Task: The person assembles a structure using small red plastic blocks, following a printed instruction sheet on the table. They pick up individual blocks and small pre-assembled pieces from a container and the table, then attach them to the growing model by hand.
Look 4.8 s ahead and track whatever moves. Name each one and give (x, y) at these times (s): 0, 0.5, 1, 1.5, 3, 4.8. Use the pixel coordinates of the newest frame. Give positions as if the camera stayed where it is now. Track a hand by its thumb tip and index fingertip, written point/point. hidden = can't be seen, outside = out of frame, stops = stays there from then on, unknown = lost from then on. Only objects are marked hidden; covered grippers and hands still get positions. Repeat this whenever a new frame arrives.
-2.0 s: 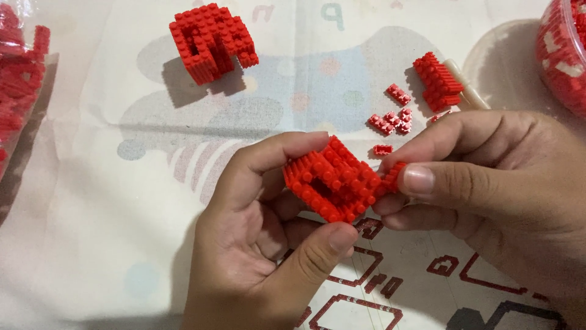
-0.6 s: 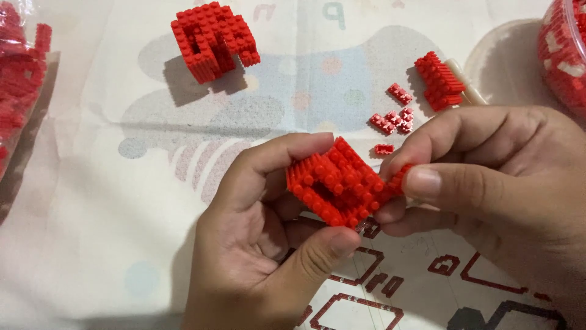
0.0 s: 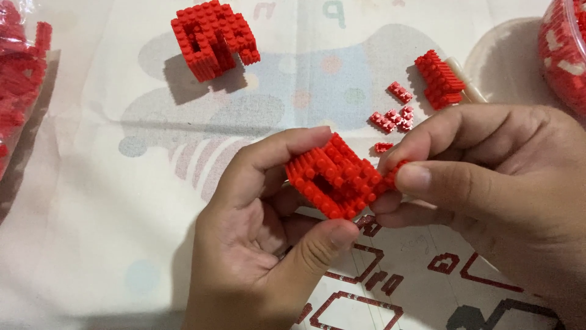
partly built hollow red block model: (332, 177) (332, 179) (334, 180) (334, 180) (338, 189) (330, 188)
left hand: (358, 226)/(326, 137) (362, 230)/(324, 138) (361, 230)/(326, 137) (361, 230)/(326, 138) (364, 240)/(329, 147) (364, 240)/(327, 156)

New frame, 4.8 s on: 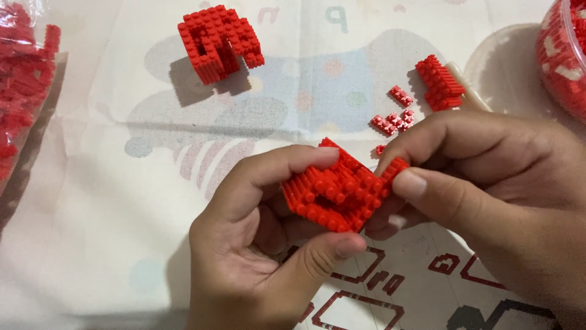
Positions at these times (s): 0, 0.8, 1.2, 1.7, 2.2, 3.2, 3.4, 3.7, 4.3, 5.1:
partly built hollow red block model: (333, 188) (333, 190) (331, 191) (336, 194) (339, 198) (312, 182) stops
left hand: (367, 238)/(331, 157) (370, 239)/(330, 159) (364, 242)/(323, 156) (377, 249)/(331, 160) (377, 252)/(334, 170) (337, 220)/(311, 148) (337, 218)/(311, 147) (332, 220)/(307, 150) (337, 218)/(307, 148) (329, 217)/(300, 133)

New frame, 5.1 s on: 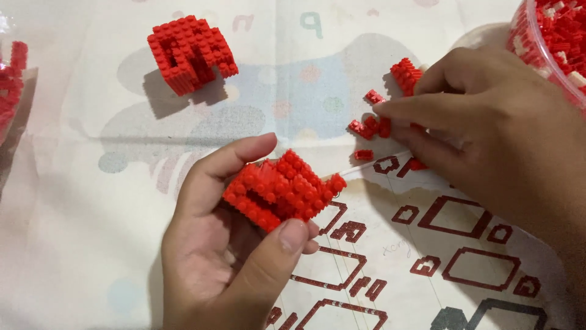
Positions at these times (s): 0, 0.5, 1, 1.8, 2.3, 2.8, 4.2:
partly built hollow red block model: (278, 192) (278, 190) (276, 191) (289, 190) (299, 198) (305, 201) (308, 202)
narrow red block strip: (385, 126) (425, 81) (482, 67) hidden hidden hidden (372, 192)
left hand: (298, 229)/(271, 144) (297, 227)/(272, 144) (295, 229)/(273, 145) (316, 229)/(277, 141) (323, 235)/(288, 143) (333, 239)/(297, 145) (341, 240)/(299, 145)
right hand: (397, 125)/(382, 110) (432, 89)/(444, 72) (491, 83)/(487, 56) unknown

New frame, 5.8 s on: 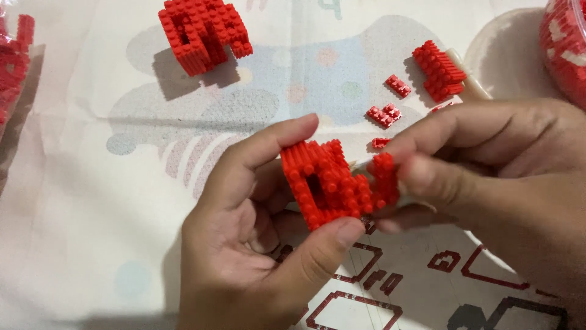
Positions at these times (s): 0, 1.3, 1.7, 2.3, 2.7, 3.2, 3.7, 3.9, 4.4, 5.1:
partly built hollow red block model: (324, 184) (332, 187) (332, 187) (322, 185) (330, 189) (344, 187) (322, 179) (321, 180) (322, 180) (336, 177)
left hand: (358, 225)/(313, 123) (368, 230)/(323, 129) (368, 232)/(324, 128) (351, 226)/(300, 118) (353, 232)/(306, 123) (358, 226)/(324, 129) (336, 203)/(302, 123) (338, 207)/(299, 124) (336, 207)/(299, 126) (345, 203)/(320, 126)

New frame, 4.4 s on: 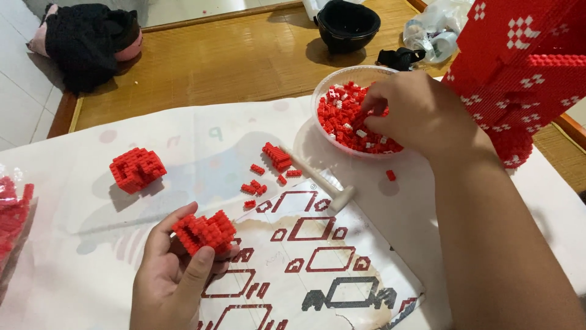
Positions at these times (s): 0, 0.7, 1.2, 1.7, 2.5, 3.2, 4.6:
partly built hollow red block model: (204, 233) (207, 229) (201, 228) (202, 235) (206, 237) (211, 233) (189, 251)
narrow red block strip: hidden hidden (224, 213) (229, 222) (231, 223) (233, 222) (213, 240)
left hand: (206, 245)/(191, 206) (206, 240)/(198, 204) (209, 239)/(191, 209) (217, 247)/(193, 217) (221, 251)/(197, 219) (221, 245)/(200, 214) (187, 288)/(185, 216)
right hand: (371, 123)/(365, 118) (349, 126)/(344, 123) (362, 94)/(358, 94) (381, 81)/(359, 98) (358, 120)/(347, 114) (331, 99)/(326, 105) (237, 225)/(240, 212)

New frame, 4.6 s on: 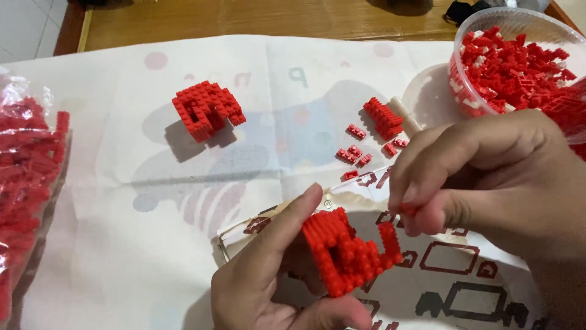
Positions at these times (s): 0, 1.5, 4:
partly built hollow red block model: (346, 252) (308, 244) (313, 257)
narrow red block strip: (390, 242) (343, 221) hidden
tiny red block: (409, 209) (377, 214) hidden
left hand: (374, 319)/(316, 193) (345, 270)/(288, 220) (368, 270)/(324, 221)
right hand: (417, 222)/(412, 201) (380, 215)/(369, 207) unknown

